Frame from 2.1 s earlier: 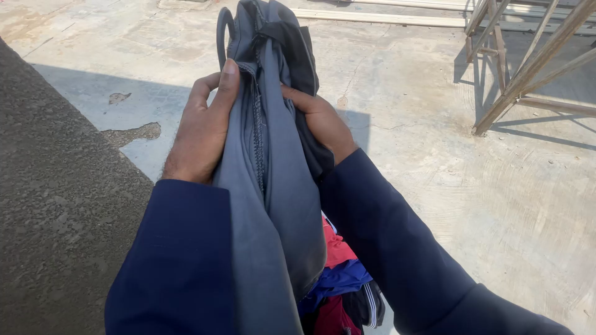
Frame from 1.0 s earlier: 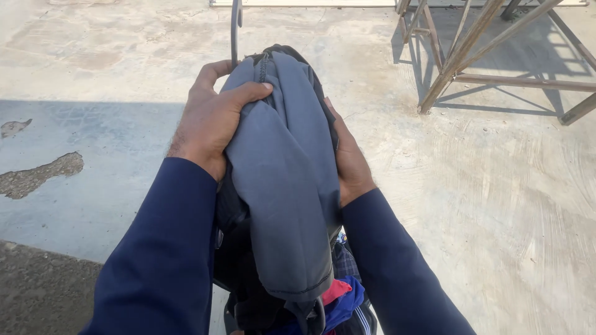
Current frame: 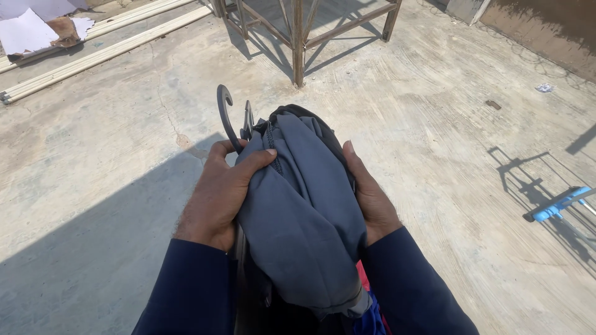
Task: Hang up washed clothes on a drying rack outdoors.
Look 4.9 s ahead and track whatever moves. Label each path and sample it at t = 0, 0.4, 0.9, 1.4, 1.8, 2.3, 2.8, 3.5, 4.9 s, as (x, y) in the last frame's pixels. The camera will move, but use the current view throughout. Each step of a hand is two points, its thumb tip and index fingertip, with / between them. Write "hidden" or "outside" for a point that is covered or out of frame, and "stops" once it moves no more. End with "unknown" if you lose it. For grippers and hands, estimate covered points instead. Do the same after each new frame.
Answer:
gray and black trousers: (303, 214) (339, 222) (332, 216) (249, 189) (207, 165) (145, 101) (145, 52) (177, 75) (142, 173)
black plastic hanger: (238, 135) (268, 152) (278, 122) (220, 95) (181, 67) (105, 27) outside (187, 27) (182, 116)
left hand: (270, 146)/(247, 146) (295, 164)/(275, 159) (302, 139)/(285, 128) (228, 102)/(232, 103) (188, 83)/(194, 81) (115, 41)/(112, 33) (128, 6)/outside (188, 39)/(194, 42) (130, 169)/(197, 148)
right hand: (349, 145)/(315, 151) (385, 167)/(361, 167) (393, 166)/(370, 166) (321, 156)/(307, 153) (267, 117)/(260, 117) (186, 70)/(190, 77) (149, 41)/(181, 32) (188, 44)/(209, 53) (180, 123)/(186, 140)

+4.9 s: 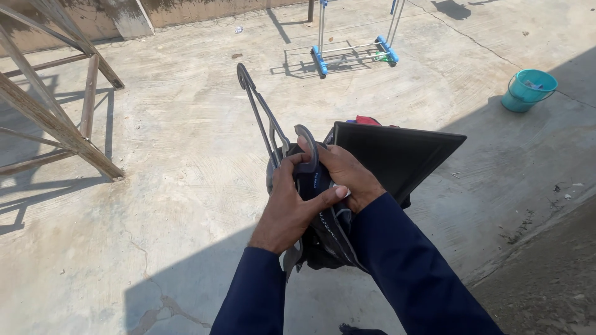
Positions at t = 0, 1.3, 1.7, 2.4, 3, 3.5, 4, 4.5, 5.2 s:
gray and black trousers: (321, 214) (305, 233) (322, 219) (332, 218) (329, 212) (335, 219) (354, 215) (326, 196) (331, 194)
black plastic hanger: (281, 149) (309, 121) (252, 143) (284, 153) (282, 174) (288, 191) (320, 189) (260, 166) (256, 174)
left hand: (344, 192)/(305, 162) (300, 143)/(303, 136) (267, 136)/(265, 142) (285, 167)/(288, 161) (281, 188)/(270, 168) (277, 209)/(286, 198) (310, 211)/(319, 201) (253, 179)/(260, 177) (269, 182)/(264, 192)
right hand: (304, 139)/(300, 162) (293, 180)/(292, 160) (336, 150)/(325, 152) (356, 125)/(349, 118) (367, 110)/(358, 108) (369, 106)/(351, 106) (406, 89)/(387, 76) (403, 101)/(392, 99) (397, 104)/(388, 106)

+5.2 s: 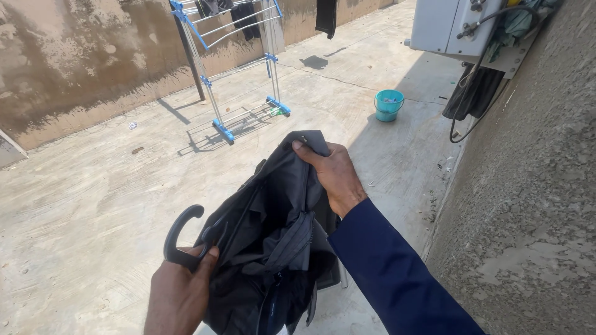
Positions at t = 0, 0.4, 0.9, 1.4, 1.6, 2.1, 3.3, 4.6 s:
gray and black trousers: (275, 237) (260, 254) (240, 238) (260, 283) (267, 289) (290, 287) (222, 265) (234, 261)
black plastic hanger: (200, 249) (208, 237) (206, 251) (233, 252) (236, 267) (253, 258) (244, 200) (253, 207)
left hand: (215, 251)/(214, 264) (227, 235)/(223, 239) (225, 241)/(230, 247) (241, 262)/(243, 262) (260, 269)/(249, 286) (259, 269)/(254, 272) (165, 227)/(165, 226) (169, 205)/(162, 209)
right hand: (295, 147)/(291, 151) (243, 237)/(235, 240) (233, 212)/(249, 190) (236, 262)/(227, 231) (250, 255)/(245, 241) (274, 237)/(265, 232) (277, 188)/(270, 180) (287, 191)/(277, 171)

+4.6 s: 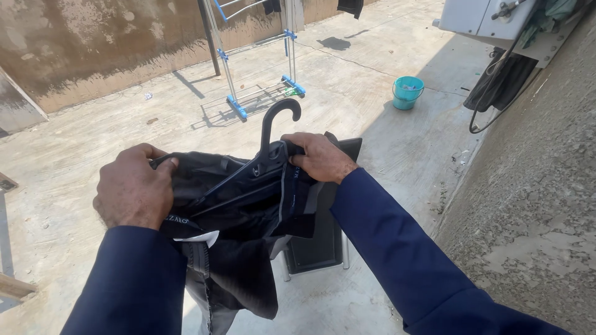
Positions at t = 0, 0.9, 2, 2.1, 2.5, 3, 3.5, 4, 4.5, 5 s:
gray and black trousers: (235, 223) (255, 229) (235, 202) (234, 201) (226, 207) (227, 216) (249, 220) (257, 236) (246, 228) (249, 231)
black plastic hanger: (256, 172) (243, 169) (194, 139) (186, 138) (175, 137) (195, 135) (195, 169) (211, 176) (211, 171) (214, 170)
left hand: (173, 163)/(167, 167) (230, 181)/(224, 162) (197, 160)/(177, 166) (191, 160)/(172, 168) (183, 161)/(167, 170) (197, 160)/(176, 164) (195, 194)/(174, 179) (255, 209)/(225, 181) (222, 194)/(213, 198) (240, 201)/(218, 177)
right hand: (291, 160)/(282, 140) (268, 174)/(266, 168) (283, 179)/(288, 179) (280, 173)/(283, 179) (242, 179)/(249, 153) (242, 213)/(225, 202) (250, 183)/(259, 194) (230, 186)/(239, 189) (261, 211)/(251, 198) (246, 188)/(258, 192)

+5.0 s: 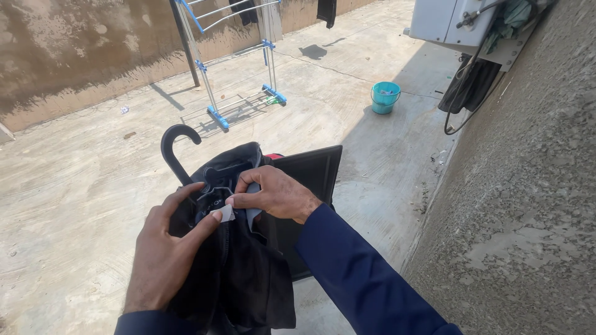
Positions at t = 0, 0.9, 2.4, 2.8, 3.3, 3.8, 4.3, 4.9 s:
gray and black trousers: (233, 247) (227, 247) (228, 253) (232, 260) (238, 264) (246, 262) (242, 260) (238, 263)
black plastic hanger: (194, 186) (188, 194) (178, 211) (191, 201) (204, 198) (202, 200) (213, 197) (205, 195)
left hand: (221, 217)/(198, 193) (198, 214)/(193, 217) (195, 222)/(185, 235) (211, 213)/(200, 230) (215, 209)/(208, 224) (213, 212)/(205, 227) (223, 212)/(214, 226) (217, 206)/(210, 222)
right hand: (228, 203)/(241, 206) (244, 237)/(232, 229) (217, 223)/(217, 214) (221, 212)/(220, 210) (223, 206)/(218, 172) (232, 206)/(223, 186) (248, 181)/(248, 177) (223, 201)/(223, 197)

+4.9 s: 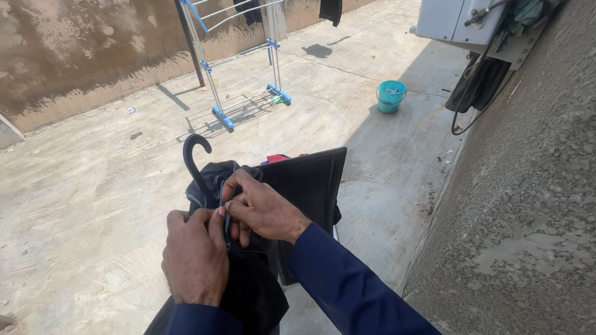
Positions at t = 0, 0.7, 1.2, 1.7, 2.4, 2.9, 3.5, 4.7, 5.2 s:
gray and black trousers: (242, 265) (248, 272) (243, 290) (248, 291) (244, 292) (244, 281) (244, 279) (249, 280) (252, 282)
black plastic hanger: (210, 197) (210, 203) (212, 219) (208, 227) (210, 225) (209, 223) (211, 224) (225, 218) (229, 220)
left hand: (221, 208)/(214, 224) (223, 218)/(218, 233) (220, 226)/(219, 239) (225, 243)/(220, 245) (225, 240)/(219, 245) (225, 239)/(217, 244) (225, 244)/(220, 247) (232, 246)/(230, 239) (237, 242)/(235, 243)
right hand: (227, 203)/(227, 199) (232, 204)/(230, 200) (234, 216)/(232, 214) (236, 229)/(232, 228) (238, 232)/(235, 230) (232, 237)/(232, 236) (242, 234)/(239, 229) (243, 225)/(246, 226) (248, 226)/(251, 223)

